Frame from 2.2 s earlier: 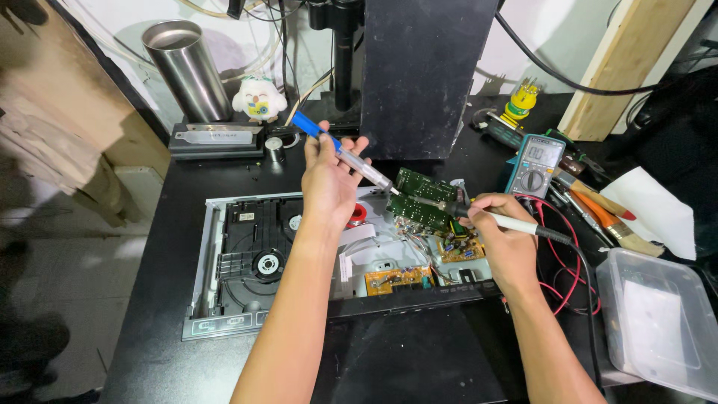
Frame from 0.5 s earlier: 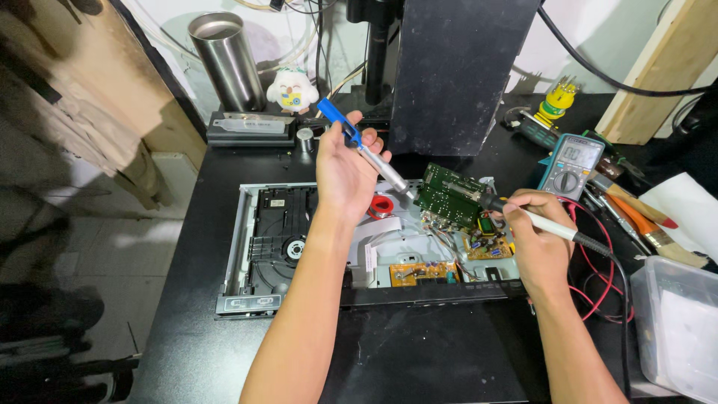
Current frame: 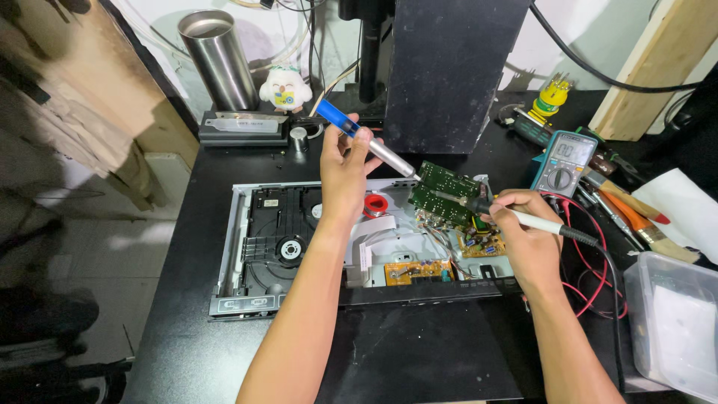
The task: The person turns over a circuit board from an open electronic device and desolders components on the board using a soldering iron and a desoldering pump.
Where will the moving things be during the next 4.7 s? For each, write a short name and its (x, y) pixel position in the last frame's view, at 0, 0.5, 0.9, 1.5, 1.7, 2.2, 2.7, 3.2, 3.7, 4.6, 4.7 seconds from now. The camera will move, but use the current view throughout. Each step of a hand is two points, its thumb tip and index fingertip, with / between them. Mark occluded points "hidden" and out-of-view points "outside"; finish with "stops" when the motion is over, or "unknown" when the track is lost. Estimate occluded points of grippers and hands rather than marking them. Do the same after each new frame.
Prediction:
blue and silver desoldering pump: (367, 139) (368, 145) (374, 151) (375, 156) (374, 157) (380, 159) (364, 145) (303, 145) (304, 149) (352, 141) (369, 145)
left hand: (365, 132)/(357, 117) (371, 138)/(360, 125) (376, 145)/(367, 134) (378, 149)/(367, 143) (376, 150)/(366, 146) (384, 152)/(374, 151) (365, 137)/(351, 121) (239, 113)/(292, 137) (278, 125)/(295, 136) (352, 133)/(351, 116) (371, 138)/(367, 119)

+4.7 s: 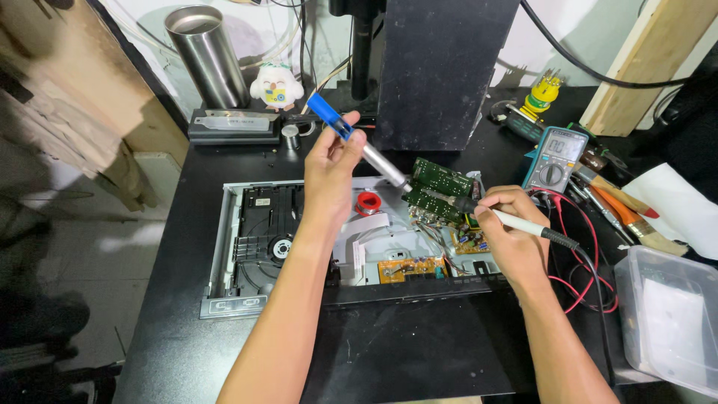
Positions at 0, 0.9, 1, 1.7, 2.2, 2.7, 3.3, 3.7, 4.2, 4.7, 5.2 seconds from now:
blue and silver desoldering pump: (359, 141) (366, 155) (367, 155) (372, 155) (373, 148) (315, 140) (309, 142) (356, 162) (387, 195) (375, 186) (331, 149)
left hand: (360, 134)/(357, 115) (371, 155)/(366, 146) (373, 156)/(367, 146) (379, 156)/(374, 145) (373, 145)/(369, 136) (249, 105)/(309, 129) (286, 117)/(305, 129) (353, 123)/(367, 153) (402, 199)/(395, 192) (401, 180)/(385, 194) (314, 125)/(329, 122)

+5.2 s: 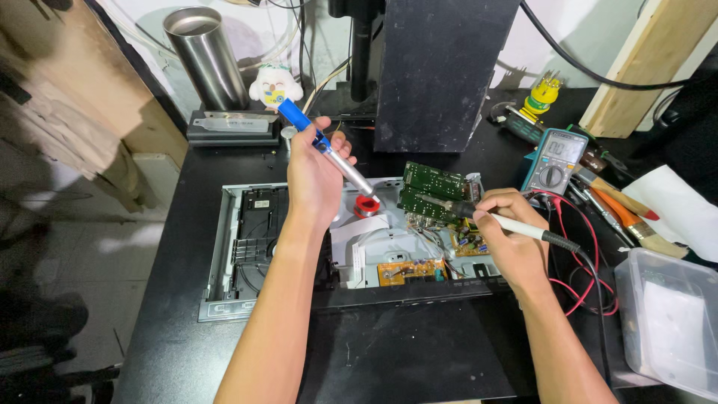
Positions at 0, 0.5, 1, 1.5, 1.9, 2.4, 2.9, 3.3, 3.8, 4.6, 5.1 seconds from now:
blue and silver desoldering pump: (329, 151) (329, 149) (340, 157) (347, 153) (353, 155) (353, 163) (353, 174) (358, 175) (363, 176) (367, 177) (318, 151)
left hand: (312, 127)/(327, 125) (313, 128)/(325, 119) (317, 134)/(336, 138) (346, 140)/(349, 139) (359, 145)/(358, 141) (362, 167)/(351, 149) (360, 175)/(347, 161) (366, 177)/(352, 165) (371, 178)/(359, 166) (377, 180)/(366, 168) (319, 147)/(305, 127)

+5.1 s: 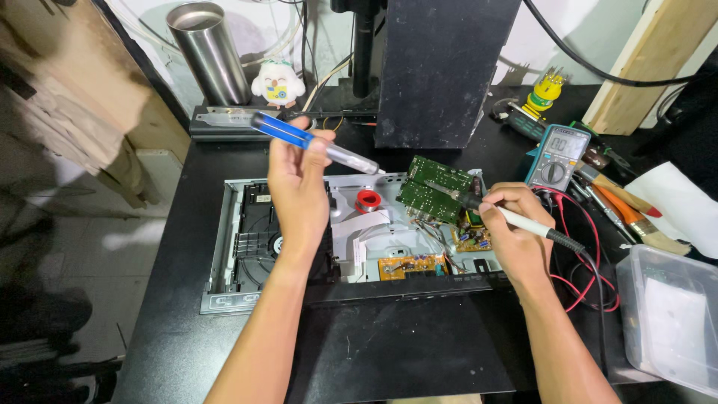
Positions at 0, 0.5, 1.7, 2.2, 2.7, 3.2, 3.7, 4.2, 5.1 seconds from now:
blue and silver desoldering pump: (320, 145) (298, 137) (358, 151) (345, 136) (348, 135) (350, 146) (352, 153) (359, 160) (365, 165)
white-handled soldering iron: (504, 213) (497, 216) (499, 196) (498, 201) (495, 203) (490, 204) stops
left hand: (320, 140)/(307, 120) (234, 91)/(289, 126) (359, 135)/(360, 126) (345, 125)/(334, 110) (349, 129)/(340, 110) (351, 143)/(341, 123) (355, 154)/(345, 133) (365, 162)/(352, 142) (372, 167)/(361, 150)
right hand: (483, 207)/(487, 204) (478, 211)/(483, 206) (482, 201)/(486, 187) (482, 202)/(486, 194) (478, 205)/(484, 195) stops

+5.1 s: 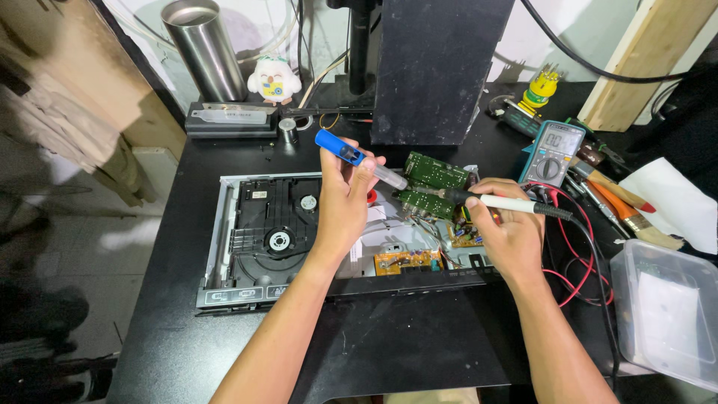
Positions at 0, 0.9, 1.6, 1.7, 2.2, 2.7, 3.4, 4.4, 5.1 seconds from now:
blue and silver desoldering pump: (362, 160) (348, 150) (292, 124) (289, 123) (299, 127) (266, 123) (263, 121) (359, 158) (364, 161)
white-handled soldering iron: (486, 200) (504, 198) (489, 204) stops
left hand: (370, 162)/(359, 145) (352, 143)/(340, 124) (243, 88)/(284, 117) (265, 100)/(283, 114) (275, 105)/(291, 117) (242, 107)/(258, 113) (226, 104)/(250, 110) (365, 159)/(356, 146) (371, 162)/(361, 151)
right hand: (471, 202)/(477, 193) (485, 198)/(495, 187) (471, 203)/(479, 194) stops

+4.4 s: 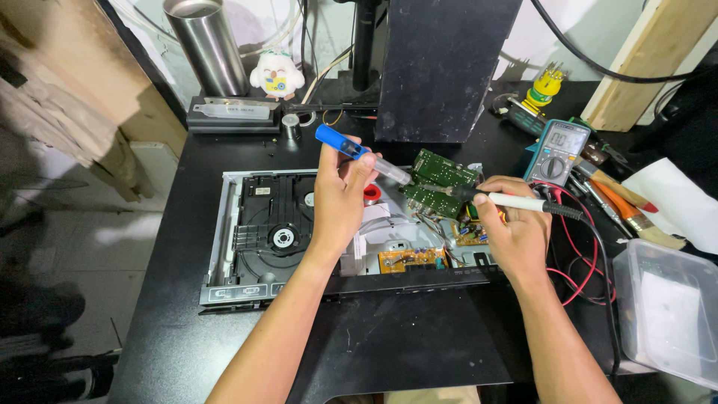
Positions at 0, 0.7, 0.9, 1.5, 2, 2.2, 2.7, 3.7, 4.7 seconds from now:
blue and silver desoldering pump: (363, 155) (368, 157) (368, 158) (367, 159) (370, 160) (372, 161) (279, 115) (248, 103) (260, 107)
white-handled soldering iron: (496, 199) (495, 197) (495, 198) (494, 198) (494, 199) (494, 198) (531, 189) (454, 171) (478, 166)
left hand: (370, 156)/(360, 143) (375, 159)/(365, 147) (375, 159)/(365, 148) (373, 160)/(363, 148) (376, 160)/(366, 149) (377, 160)/(369, 153) (257, 94)/(271, 76) (213, 85)/(234, 95) (226, 85)/(238, 97)
right hand: (479, 196)/(487, 191) (478, 196)/(486, 189) (478, 196)/(485, 189) (478, 197)/(486, 190) (478, 197)/(486, 190) (480, 197)/(487, 191) (514, 182)/(518, 171) (415, 215)/(442, 164) (439, 190)/(461, 158)

